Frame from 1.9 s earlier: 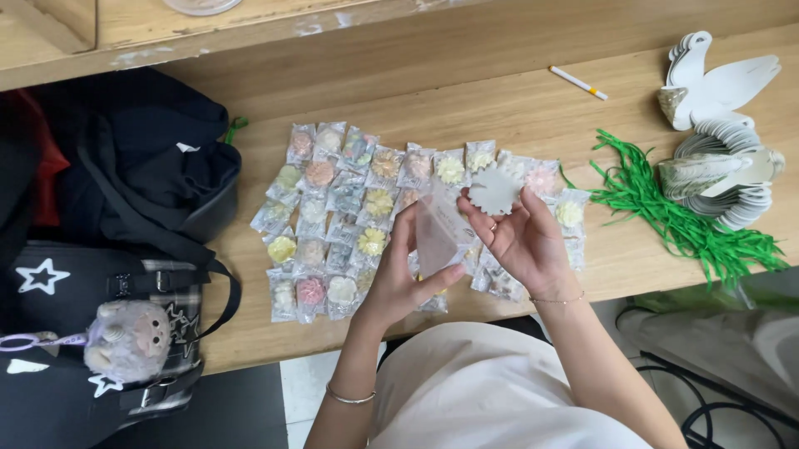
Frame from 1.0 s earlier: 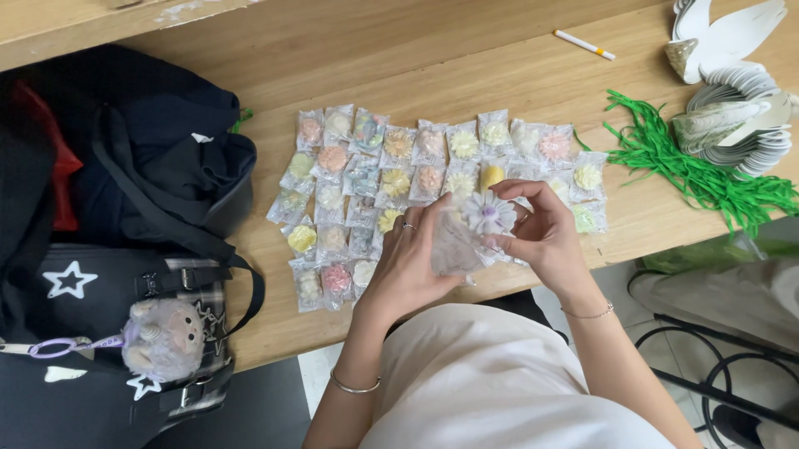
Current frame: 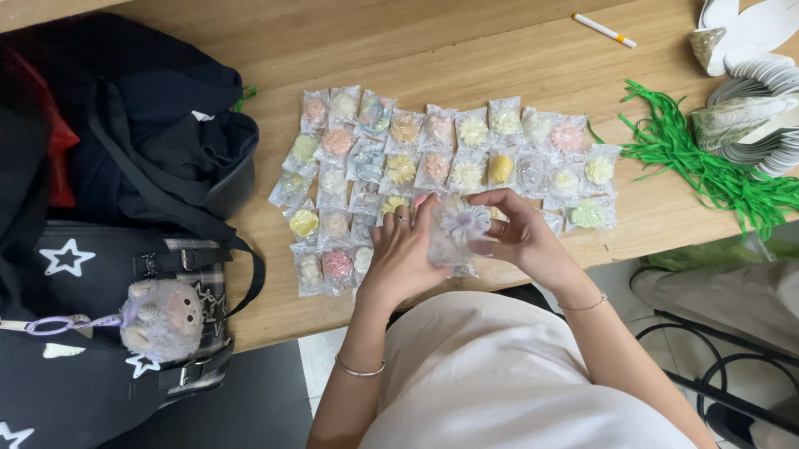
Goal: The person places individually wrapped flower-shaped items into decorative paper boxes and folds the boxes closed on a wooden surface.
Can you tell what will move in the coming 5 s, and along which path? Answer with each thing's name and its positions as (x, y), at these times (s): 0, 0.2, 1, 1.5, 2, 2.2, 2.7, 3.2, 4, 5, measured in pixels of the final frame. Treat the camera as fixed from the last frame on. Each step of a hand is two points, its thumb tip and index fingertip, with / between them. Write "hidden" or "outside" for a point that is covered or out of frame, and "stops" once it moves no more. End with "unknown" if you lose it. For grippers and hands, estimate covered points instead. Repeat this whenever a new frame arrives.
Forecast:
white and lilac flower-shaped piece: (464, 221) (462, 221) (468, 217) (472, 206) (457, 219) (455, 245) (465, 256) (485, 260) (476, 246) (506, 250)
translucent printed plastic pouch: (452, 232) (457, 229) (481, 222) (478, 213) (467, 222) (470, 242) (478, 245) (493, 240) (477, 232) (503, 238)
left hand: (448, 274)/(429, 193) (455, 268)/(437, 184) (493, 280)/(444, 163) (458, 222)/(457, 202) (461, 231)/(460, 208) (462, 247)/(466, 228) (423, 218)/(463, 214) (481, 235)/(488, 240) (445, 211)/(468, 221) (502, 261)/(504, 217)
right hand: (477, 245)/(474, 203) (479, 248)/(469, 205) (495, 235)/(486, 192) (495, 219)/(514, 179) (512, 227)/(510, 206) (522, 228)/(505, 213) (515, 238)/(525, 196) (525, 216)/(535, 189) (520, 218)/(517, 202) (551, 208)/(541, 208)

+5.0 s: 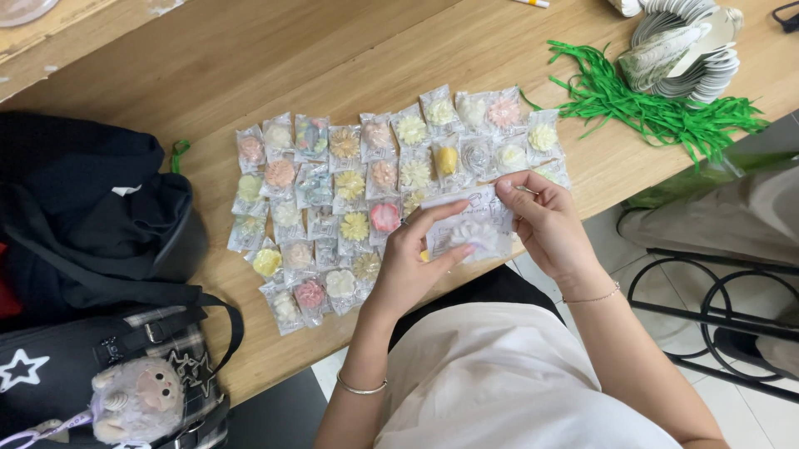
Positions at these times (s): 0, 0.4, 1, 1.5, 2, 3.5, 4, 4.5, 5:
white and lilac flower-shaped piece: (473, 237) (516, 224) hidden hidden (687, 147) outside outside (671, 88) (596, 109)
translucent printed plastic pouch: (468, 226) (516, 215) (700, 178) (727, 157) (686, 150) outside outside (673, 88) (597, 112)
green and white leaf-print paper box: (683, 47) (683, 47) (683, 47) (683, 47) (683, 47) (719, 49) (748, 57) (633, 114) (585, 130)
left hand: (471, 250)/(463, 206) (508, 240)/(517, 201) (675, 194)/(714, 180) (702, 180)/(717, 147) (677, 149)/(670, 161) (709, 21)/(689, 27) (665, 34)/(657, 48) (574, 119)/(618, 98) (593, 128)/(579, 114)
right hand: (508, 185)/(499, 187) (555, 190)/(545, 190) (734, 159)/(722, 163) (751, 142)/(755, 125) (720, 154)/(690, 148) outside outside (675, 93)/(666, 66) (601, 127)/(619, 92)

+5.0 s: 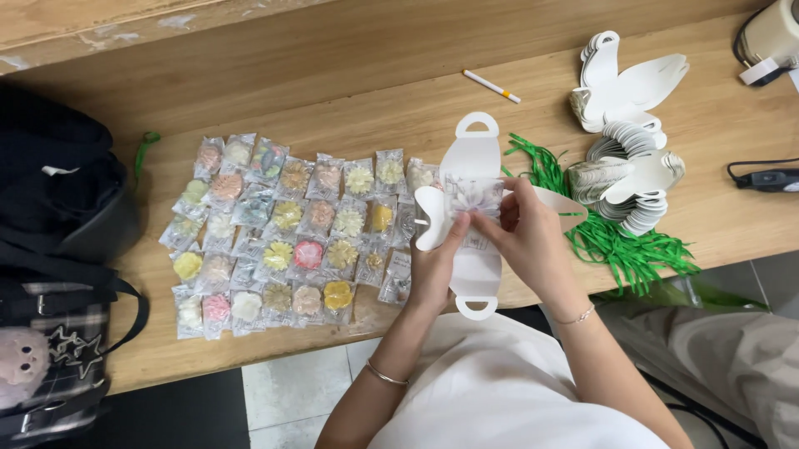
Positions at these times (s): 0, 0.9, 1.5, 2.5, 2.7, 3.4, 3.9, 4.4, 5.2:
white and lilac flower-shaped piece: (473, 202) (452, 205) hidden hidden hidden hidden hidden hidden hidden
translucent printed plastic pouch: (473, 205) (457, 204) (446, 219) hidden hidden hidden hidden hidden hidden
green and white leaf-print paper box: (474, 217) (447, 221) (470, 237) (482, 250) (486, 257) (476, 238) (480, 240) (474, 224) (465, 225)
left hand: (463, 218)/(462, 202) (438, 224)/(451, 217) (416, 237)/(422, 202) (473, 235)/(468, 225) (472, 239)/(470, 231) (456, 224)/(450, 220) (466, 229)/(450, 226) (463, 231)/(453, 225) (464, 240)/(460, 199)
right hand: (472, 219)/(497, 192) (474, 231)/(470, 216) (482, 213)/(482, 200) (484, 231)/(491, 224) (482, 241)/(487, 229) (476, 236)/(475, 214) (485, 230)/(480, 204) (524, 224)/(525, 176) (472, 242)/(474, 224)

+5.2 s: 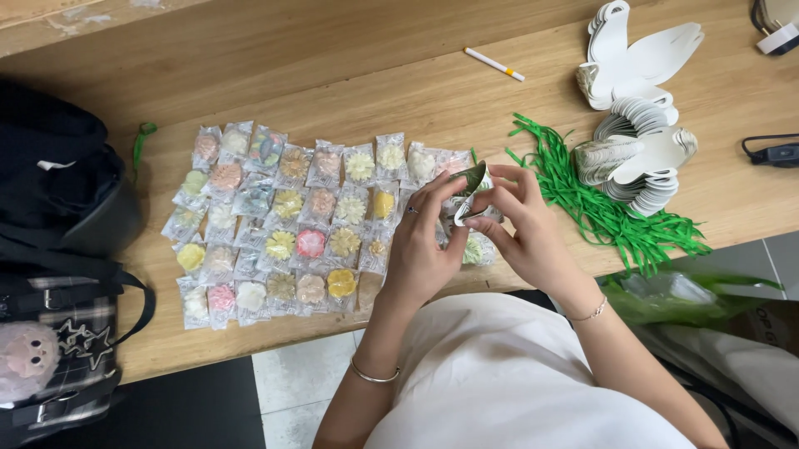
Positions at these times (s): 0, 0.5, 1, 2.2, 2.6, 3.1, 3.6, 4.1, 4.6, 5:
green and white leaf-print paper box: (466, 207) (467, 210) (464, 211) (456, 206) (448, 219) (436, 134) (404, 102) (411, 83) stops
left hand: (465, 223)/(460, 180) (455, 218)/(449, 218) (457, 225)/(448, 227) (455, 214)/(444, 216) (444, 220)/(437, 202) (409, 244)/(402, 230) (397, 283)/(384, 272) (406, 269)/(392, 254) (433, 293)/(420, 276) (460, 295)/(446, 277)
right hand: (473, 225)/(475, 206) (477, 219)/(477, 213) (474, 220)/(479, 213) (474, 211)/(472, 203) (473, 222)/(469, 213) (450, 137)/(449, 128) (412, 75)/(406, 64) (495, 188)/(493, 174) (640, 183)/(651, 166) (638, 201)/(634, 194)

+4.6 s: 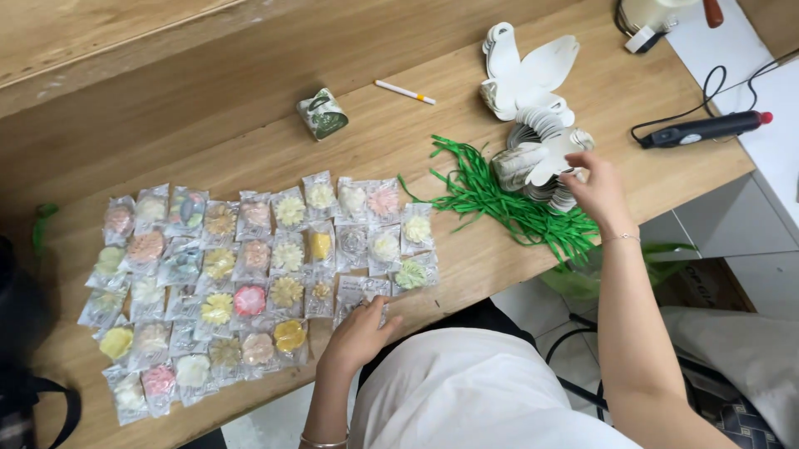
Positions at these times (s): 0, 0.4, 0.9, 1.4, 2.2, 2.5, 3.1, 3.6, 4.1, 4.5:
green and white leaf-print paper box: (546, 157) (567, 161) (638, 147) (592, 210) (392, 317) (367, 321) (369, 298) (365, 265) (390, 263) (393, 260)
wrapped pale yellow flower: (417, 229) (417, 229) (417, 229) (417, 229) (417, 229) (431, 226) (430, 223) (445, 222) (390, 254) (388, 244)
left hand: (399, 317)/(383, 302) (426, 314)/(409, 297) (541, 254)/(529, 246) (500, 239)/(487, 228) (366, 325)/(361, 311) (345, 330)/(343, 316) (346, 297)/(346, 282) (345, 275)/(334, 258) (382, 268)/(362, 242) (408, 257)/(391, 239)
right hand: (567, 173)/(573, 156) (569, 190)/(565, 183) (597, 163)/(601, 159) (553, 298)/(544, 293) (424, 232)/(445, 221) (419, 234)/(443, 220) (427, 229)/(441, 216) (462, 193)/(462, 190) (401, 226)/(403, 219) (401, 230)/(409, 211)

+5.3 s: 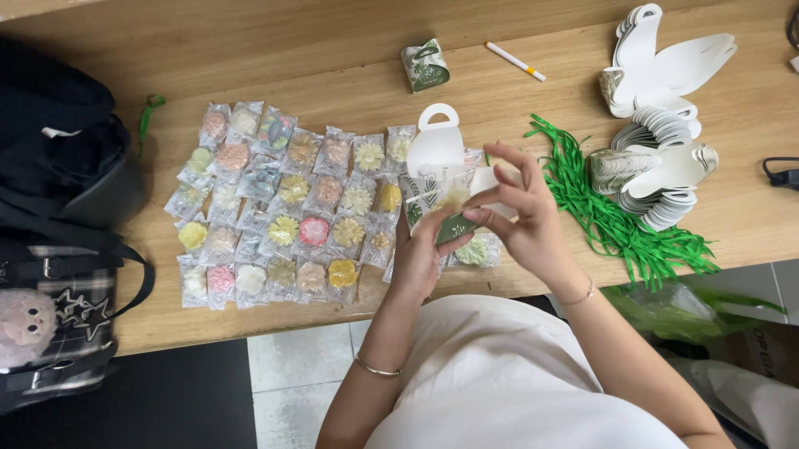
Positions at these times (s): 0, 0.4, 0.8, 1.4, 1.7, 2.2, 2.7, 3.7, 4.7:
green and white leaf-print paper box: (442, 206) (462, 212) (470, 213) (458, 217) (456, 218) (471, 224) (468, 217) (456, 219) (451, 205)
left hand: (437, 212)/(452, 203) (447, 213)/(429, 176) (431, 209)/(432, 178) (421, 203)/(422, 178) (451, 209)/(426, 169) (457, 208)/(458, 196) (453, 206)/(452, 200) (433, 201)/(435, 180) (431, 190)/(425, 169)
right hand: (465, 217)/(468, 205) (472, 202)/(471, 191) (483, 192)/(496, 181) (472, 204)/(468, 194) (471, 206)/(468, 194) (478, 203)/(477, 192) (462, 217)/(464, 182) (465, 214)/(463, 184) (485, 214)/(479, 192)

